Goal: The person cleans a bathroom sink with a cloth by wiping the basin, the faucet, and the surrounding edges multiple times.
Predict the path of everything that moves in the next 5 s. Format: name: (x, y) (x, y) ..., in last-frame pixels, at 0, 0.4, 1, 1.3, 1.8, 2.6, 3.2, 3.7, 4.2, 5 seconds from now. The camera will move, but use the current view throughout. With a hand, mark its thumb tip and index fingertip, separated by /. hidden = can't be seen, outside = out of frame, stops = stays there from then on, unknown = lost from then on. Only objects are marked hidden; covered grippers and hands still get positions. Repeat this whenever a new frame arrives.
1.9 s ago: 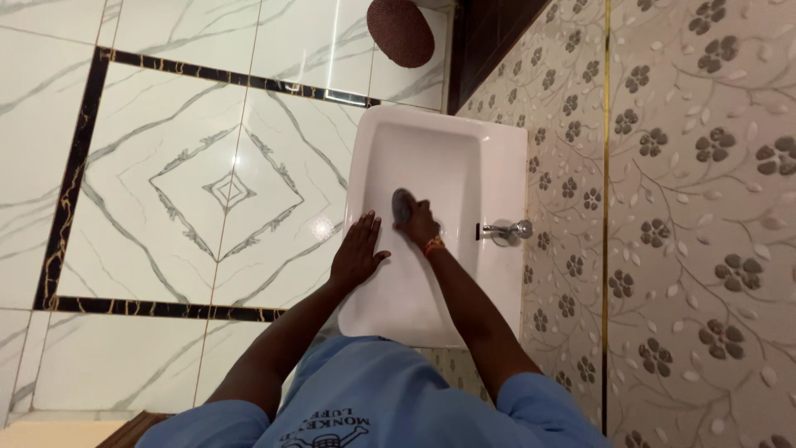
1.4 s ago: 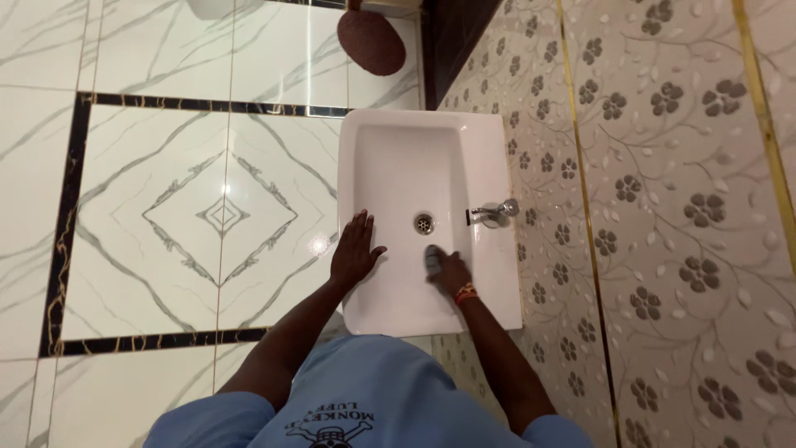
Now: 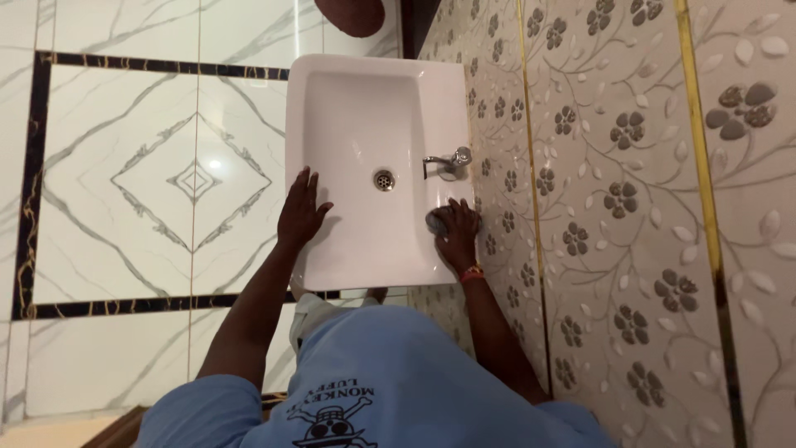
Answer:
grey oval scrubber: (442, 221) (442, 186) (444, 230) (447, 255) (392, 254) (340, 134) (343, 160) (345, 182) (364, 90) (371, 103)
left hand: (331, 205)/(312, 174) (332, 228)/(306, 201) (336, 260)/(314, 230) (337, 265)/(316, 235) (336, 265)/(315, 234) (339, 244)/(329, 206) (346, 135)/(359, 114) (334, 204)/(353, 208) (354, 121)/(374, 115) (350, 119)/(377, 125)
right hand: (439, 233)/(436, 213) (429, 197)/(433, 181) (433, 239)/(439, 220) (435, 268)/(439, 247) (384, 259)/(391, 244) (332, 148)/(345, 120) (336, 143)/(361, 128) (343, 235)/(374, 237) (316, 224)/(332, 224) (330, 182)/(360, 204)

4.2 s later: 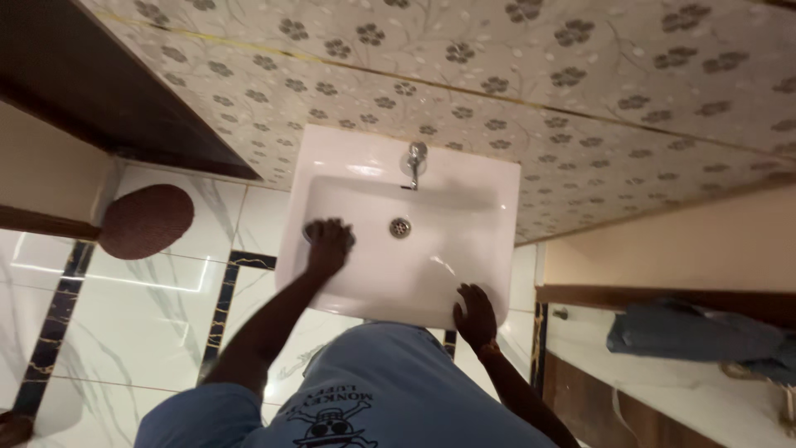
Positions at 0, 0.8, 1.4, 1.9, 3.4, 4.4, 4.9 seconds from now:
grey oval scrubber: (322, 233) (333, 227) (323, 224) (354, 253) (361, 255) (433, 270) (428, 265)
left hand: (351, 249)/(349, 227) (347, 252)/(357, 227) (331, 248)/(344, 227) (362, 271)/(373, 247) (375, 266)/(368, 241) (448, 274)/(432, 253) (444, 269)/(425, 250)
right hand: (459, 305)/(461, 289) (421, 284)/(450, 261) (362, 247)/(387, 234) (379, 245)/(406, 236) (391, 166)/(393, 146) (399, 163)/(395, 155) (405, 163)/(397, 146)

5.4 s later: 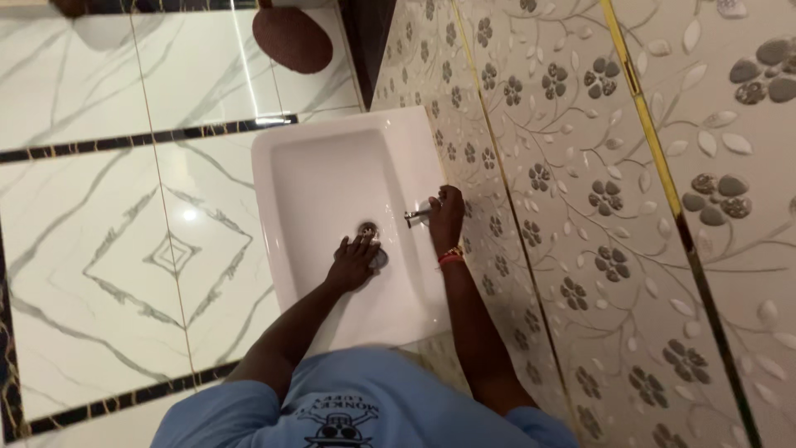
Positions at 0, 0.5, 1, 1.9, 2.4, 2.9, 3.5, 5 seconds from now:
grey oval scrubber: (371, 258) (364, 267) (367, 251) (372, 224) (371, 266) (363, 292) stops
left hand: (377, 276)/(377, 246) (374, 280)/(366, 251) (375, 262)/(367, 238) (386, 239)/(374, 209) (382, 280)/(372, 249) (375, 307)/(365, 275) stops
right hand: (432, 204)/(442, 195) (435, 199)/(435, 195) (435, 195)/(436, 190) (435, 194)/(436, 190) (436, 195)/(442, 187) (434, 215)/(453, 198) (439, 214)/(443, 204) (361, 223)/(367, 208)

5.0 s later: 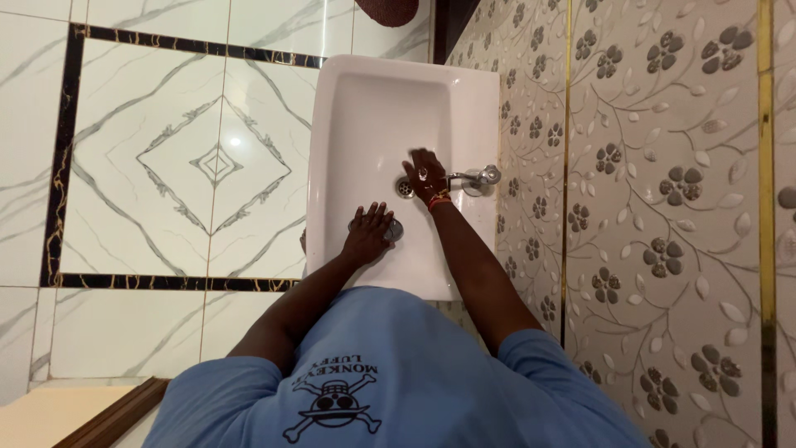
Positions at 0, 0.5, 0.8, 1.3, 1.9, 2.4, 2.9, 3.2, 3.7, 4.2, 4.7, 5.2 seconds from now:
grey oval scrubber: (386, 229) (387, 230) (386, 228) (387, 227) (388, 225) (389, 226) (387, 229) (390, 233) (387, 231) (361, 225) (362, 204) (381, 220)
left hand: (393, 246)/(390, 212) (392, 245)/(389, 212) (393, 245)/(390, 212) (394, 244)/(390, 210) (395, 242)/(391, 209) (395, 243)/(391, 209) (394, 245)/(391, 210) (394, 247)/(391, 214) (390, 247)/(389, 215) (364, 228)/(369, 209) (299, 203)/(324, 192) (286, 199)/(314, 186)
right hand: (402, 164)/(412, 151) (396, 174)/(409, 142) (396, 174)/(410, 142) (403, 176)/(407, 172) (412, 168)/(415, 177) (422, 168)/(423, 187) (418, 179)/(418, 197) (445, 183)/(446, 173) (474, 165)/(485, 161) (355, 250)/(362, 230) (345, 215)/(368, 209) (360, 220)/(393, 216)

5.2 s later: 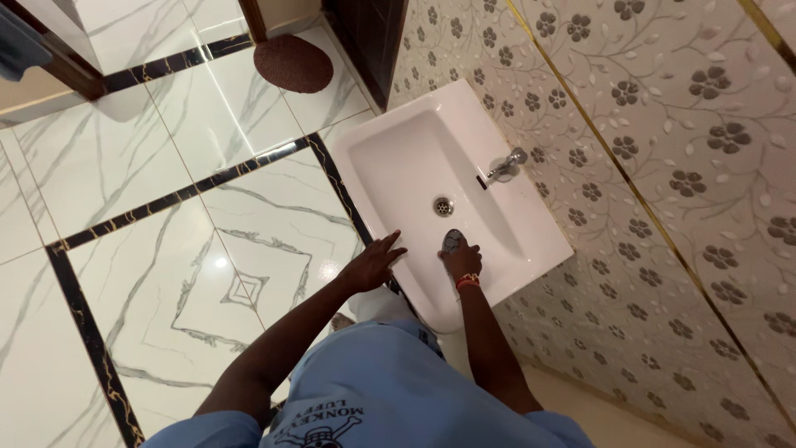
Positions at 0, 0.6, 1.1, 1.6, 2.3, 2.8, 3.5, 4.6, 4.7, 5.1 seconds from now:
grey oval scrubber: (454, 244) (404, 134) (482, 217) (418, 188) (428, 213) (412, 129) (464, 192) (399, 176) (411, 194) (437, 233)
left hand: (388, 272)/(403, 248) (354, 182)/(366, 155) (382, 143)/(405, 122) (384, 136)/(406, 124) (384, 130)/(400, 127) (382, 125)/(405, 120) (389, 129)/(409, 123) stops
right hand: (438, 254)/(460, 235) (392, 153)/(412, 128) (468, 223)/(490, 210) (413, 192)/(428, 182) (416, 205)/(435, 207) (406, 148)/(421, 139) (439, 176)/(471, 180) (375, 182)/(392, 170) (385, 198)/(401, 185) (409, 212)/(439, 218)

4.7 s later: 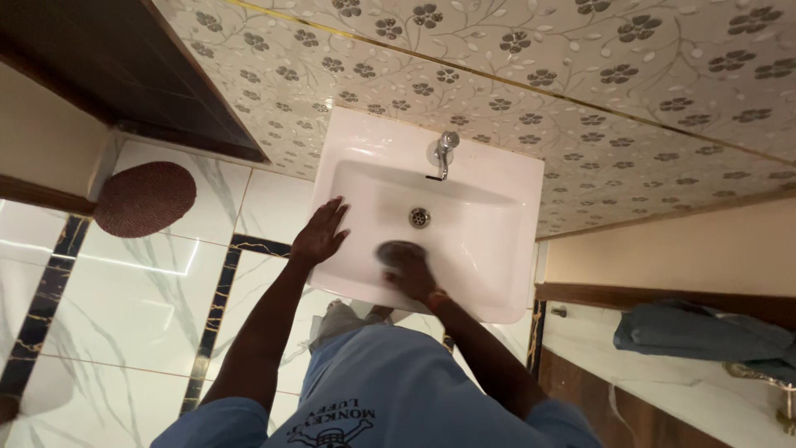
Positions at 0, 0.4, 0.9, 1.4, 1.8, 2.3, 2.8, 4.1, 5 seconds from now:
grey oval scrubber: (400, 253) (451, 262) (419, 266) (382, 251) (383, 238) (373, 224) (454, 265) (435, 255) (445, 247)
left hand: (347, 231)/(343, 205) (345, 233)/(341, 206) (341, 239)/(340, 211) (346, 258)/(356, 227) (394, 275)/(398, 242) (397, 256)/(386, 220) (465, 292)/(466, 262) (449, 253)/(447, 248) (458, 246)/(441, 239)
right hand: (386, 278)/(385, 253) (415, 268)/(438, 248) (394, 271)/(401, 255) (374, 255)/(384, 242) (452, 273)/(460, 259) (503, 288)/(519, 264) (497, 283)/(512, 255) (441, 171)/(432, 159) (429, 157)/(434, 148)

